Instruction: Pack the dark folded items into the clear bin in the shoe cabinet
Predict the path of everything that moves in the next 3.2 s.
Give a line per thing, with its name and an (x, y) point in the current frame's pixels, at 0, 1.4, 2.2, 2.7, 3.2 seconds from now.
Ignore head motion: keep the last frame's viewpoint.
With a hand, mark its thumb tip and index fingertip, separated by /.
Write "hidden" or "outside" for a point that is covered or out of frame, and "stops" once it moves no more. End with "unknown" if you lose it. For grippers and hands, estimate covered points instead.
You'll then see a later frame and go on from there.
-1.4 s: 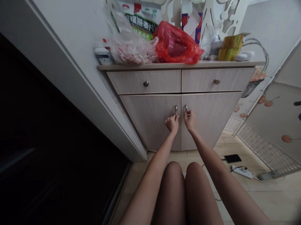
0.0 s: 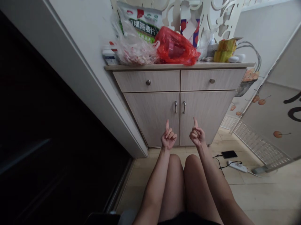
left cabinet door: (154, 121) (154, 122) (148, 128) (127, 138) (114, 139)
right cabinet door: (205, 119) (204, 120) (217, 127) (237, 137) (249, 136)
left hand: (167, 128)/(167, 121) (175, 115)/(175, 114) (154, 136)/(153, 135) (116, 153)/(114, 151) (108, 162)/(88, 157)
right hand: (194, 129)/(194, 117) (185, 111)/(185, 111) (218, 137)/(216, 136) (259, 151)/(258, 150) (253, 153)/(261, 145)

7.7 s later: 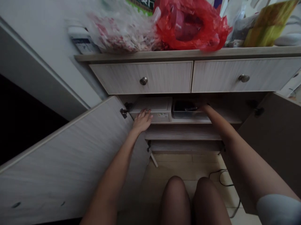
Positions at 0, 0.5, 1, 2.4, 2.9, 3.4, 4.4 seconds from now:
left cabinet door: (80, 169) (80, 169) (80, 169) (80, 169) (89, 169) (132, 155) (155, 131)
right cabinet door: (275, 147) (275, 147) (275, 147) (275, 147) (269, 150) (256, 156) (226, 133)
right hand: (193, 114)/(189, 104) (213, 95)/(213, 88) (212, 107)/(228, 103) unknown

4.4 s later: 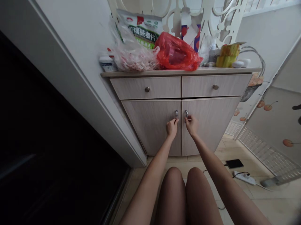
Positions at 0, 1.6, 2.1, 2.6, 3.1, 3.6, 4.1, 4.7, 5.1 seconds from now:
left cabinet door: (154, 129) (153, 130) (153, 130) (153, 130) (154, 130) (151, 135) (136, 148) (113, 153) (103, 152)
right cabinet door: (208, 127) (209, 129) (209, 129) (209, 129) (208, 129) (214, 133) (228, 143) (257, 149) (262, 147)
left hand: (178, 120)/(178, 122) (172, 135)/(172, 146) (169, 116)/(173, 128) (171, 114)/(175, 125) (177, 120)/(178, 120) (163, 139)/(164, 139) (129, 163)/(129, 162) (81, 175)/(84, 174) (135, 147)/(137, 143)
right hand: (185, 116)/(186, 119) (189, 133)/(191, 140) (195, 112)/(194, 124) unknown

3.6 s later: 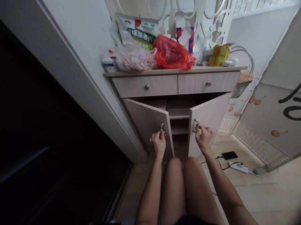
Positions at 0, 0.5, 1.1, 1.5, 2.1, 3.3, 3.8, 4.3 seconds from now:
left cabinet door: (151, 129) (138, 141) (118, 146) (109, 144) stops
right cabinet door: (208, 125) (219, 133) (245, 138) (248, 132) stops
clear plastic bin: (181, 105) (181, 105) (181, 105) (181, 105) (182, 108) (184, 155) (184, 154) (182, 152)
left hand: (163, 132)/(164, 132) (133, 152)/(133, 152) (92, 163)/(94, 162) (138, 137)/(139, 135) (170, 111)/(173, 113) unknown
right hand: (198, 128)/(197, 128) (226, 142)/(224, 141) (275, 150)/(275, 156) (263, 147)/(267, 135) (194, 110)/(193, 110) (206, 167)/(204, 169) (202, 112)/(204, 110) (204, 112)/(205, 110)

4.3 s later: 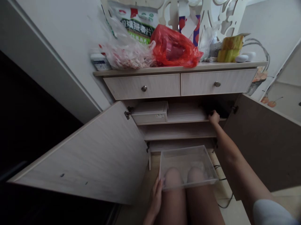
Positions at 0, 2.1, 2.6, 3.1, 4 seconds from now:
black folded umbrella: (209, 109) (187, 157) stops
navy folded umbrella: hidden (214, 109) (212, 112) (201, 134) (185, 168)
right hand: (210, 116)/(211, 113) (215, 115)/(215, 113) (216, 115)/(217, 114) (216, 139)/(215, 135) (202, 163)/(194, 156)

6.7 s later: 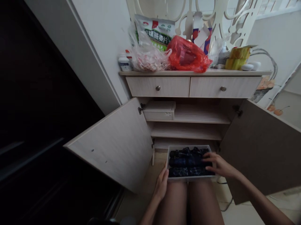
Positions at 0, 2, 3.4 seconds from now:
white plastic drawer case: (159, 111) (173, 111) (164, 135)
clear plastic bin: (190, 164) (190, 161) (207, 141)
left hand: (169, 168)/(171, 161) (160, 111)/(162, 113) (143, 140)/(146, 138)
right hand: (206, 165)/(202, 158) (212, 157)/(204, 157) (227, 143)/(222, 143)

